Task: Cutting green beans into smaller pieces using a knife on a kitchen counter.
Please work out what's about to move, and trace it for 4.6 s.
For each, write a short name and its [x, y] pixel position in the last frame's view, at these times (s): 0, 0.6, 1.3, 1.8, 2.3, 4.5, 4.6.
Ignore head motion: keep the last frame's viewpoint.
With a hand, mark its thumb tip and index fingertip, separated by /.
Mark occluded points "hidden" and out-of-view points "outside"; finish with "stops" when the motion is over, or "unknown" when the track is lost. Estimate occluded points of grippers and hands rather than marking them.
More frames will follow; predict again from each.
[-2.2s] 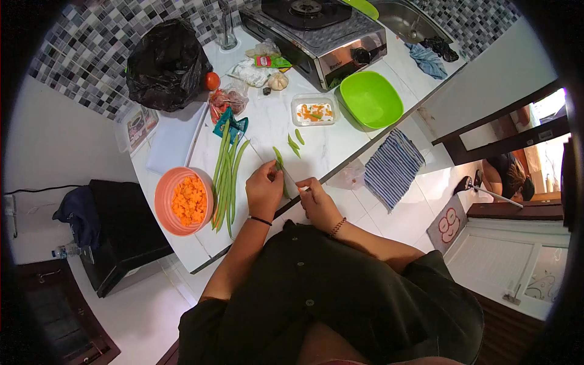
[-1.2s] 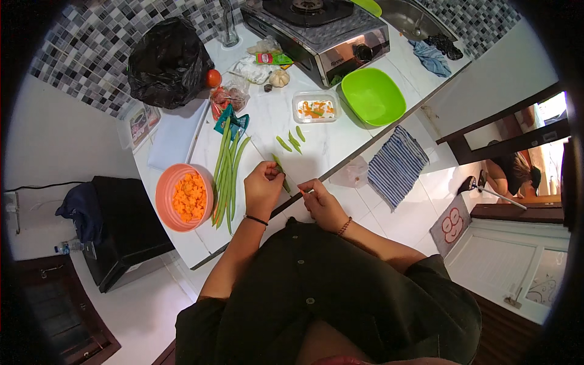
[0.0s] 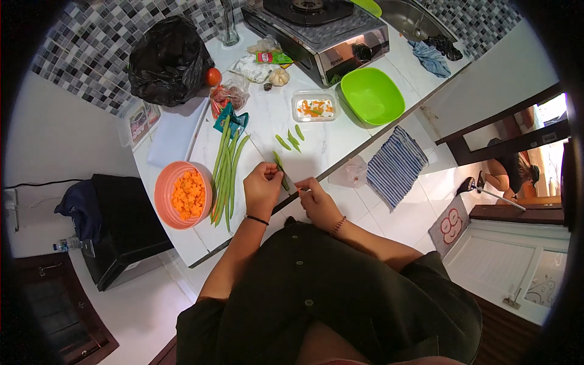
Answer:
orange-handled knife: [291, 183] [295, 179] [292, 187] [288, 186] [292, 180] [377, 71] [383, 69]
left hand: [281, 171]/[275, 167] [277, 165]/[272, 159] [278, 173]/[273, 171] [277, 173]/[275, 173] [282, 173]/[277, 169] [342, 92]/[336, 75] [336, 91]/[330, 74]
right hand: [301, 192]/[299, 187] [304, 188]/[300, 184] [304, 199]/[299, 192] [297, 194]/[295, 188] [302, 190]/[300, 185] [382, 84]/[375, 78] [388, 80]/[380, 73]

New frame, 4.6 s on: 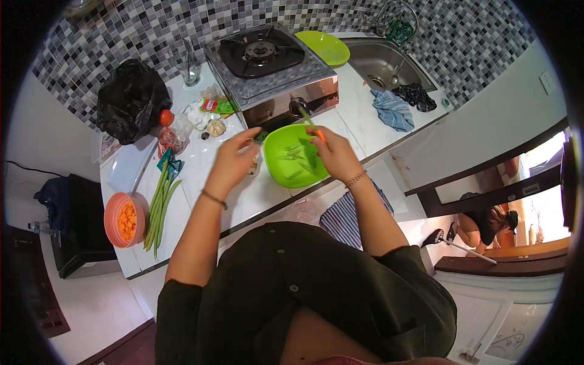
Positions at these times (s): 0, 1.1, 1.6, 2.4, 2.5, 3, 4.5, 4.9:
orange-handled knife: [313, 127] [210, 232] [214, 186] [216, 180] [216, 181] [192, 185] [229, 154] [193, 181]
long green bean: [164, 210] [179, 192] [185, 201] [191, 204] [192, 200] [178, 187] [124, 203] [136, 188]
left hand: [256, 150]/[256, 131] [179, 194]/[177, 189] [194, 198]/[195, 190] [212, 195]/[211, 188] [210, 193]/[210, 185] [185, 190]/[184, 179] [84, 220]/[91, 211] [94, 207]/[103, 196]
right hand: [315, 139]/[311, 131] [218, 237]/[211, 229] [223, 197]/[216, 182] [223, 185]/[220, 188] [223, 182]/[220, 188] [198, 178]/[195, 187] [235, 161]/[232, 145] [195, 181]/[188, 173]

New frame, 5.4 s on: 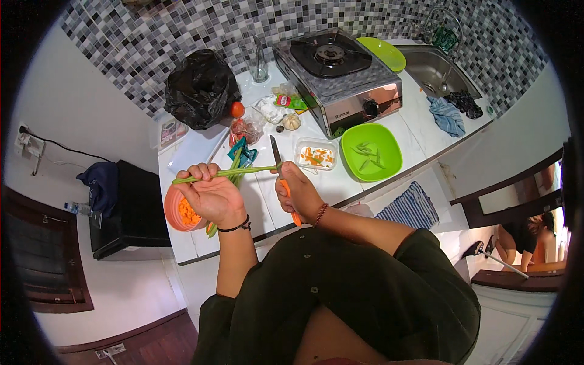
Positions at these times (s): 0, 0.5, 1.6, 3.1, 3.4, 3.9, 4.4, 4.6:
orange-handled knife: [280, 171] [286, 173] [294, 151] [308, 214] [304, 208] [296, 208] stops
long green bean: [225, 172] [231, 176] [271, 205] [279, 179] [282, 186] [286, 215] stops
left hand: [174, 185]/[186, 175] [178, 186]/[191, 177] [255, 170]/[267, 165] [278, 184]/[278, 177] [282, 194]/[281, 183] [286, 203]/[283, 191] stops
right hand: [283, 166]/[274, 174] [289, 163]/[276, 174] [300, 151]/[301, 151] [310, 230]/[309, 211] [309, 222]/[306, 204] [302, 219]/[299, 210] [300, 223]/[298, 216] [300, 223]/[298, 216]

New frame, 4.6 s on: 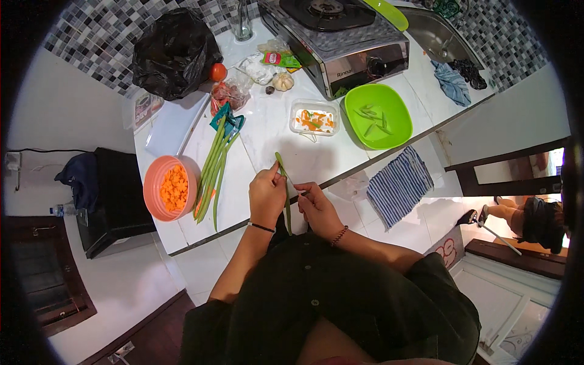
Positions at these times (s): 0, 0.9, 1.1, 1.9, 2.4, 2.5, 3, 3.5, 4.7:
left hand: [282, 178]/[279, 161] [284, 177]/[279, 162] [283, 177]/[279, 162] [273, 170]/[268, 160] [278, 176]/[271, 165] stops

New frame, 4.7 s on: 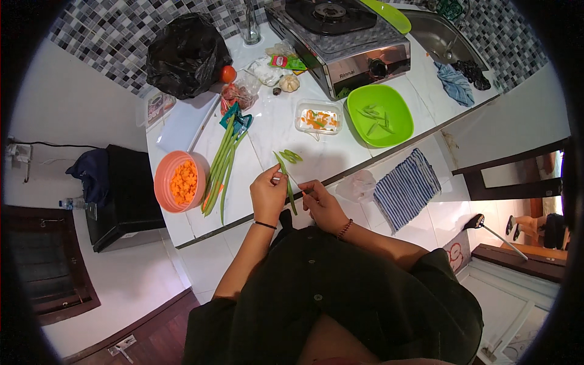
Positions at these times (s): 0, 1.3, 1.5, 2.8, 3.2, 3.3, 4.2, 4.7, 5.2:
left hand: [284, 175]/[278, 165] [285, 176]/[280, 165] [285, 175]/[279, 165] [285, 176]/[279, 168] [285, 177]/[280, 170] [286, 177]/[280, 169] [286, 176]/[280, 170] [284, 174]/[280, 172] [288, 182]/[281, 177]

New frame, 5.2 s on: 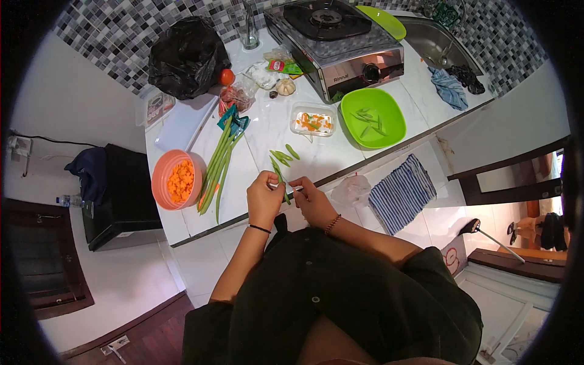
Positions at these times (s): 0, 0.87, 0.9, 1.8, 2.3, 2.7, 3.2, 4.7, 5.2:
orange-handled knife: [287, 186] [296, 176] [296, 176] [288, 187] stops

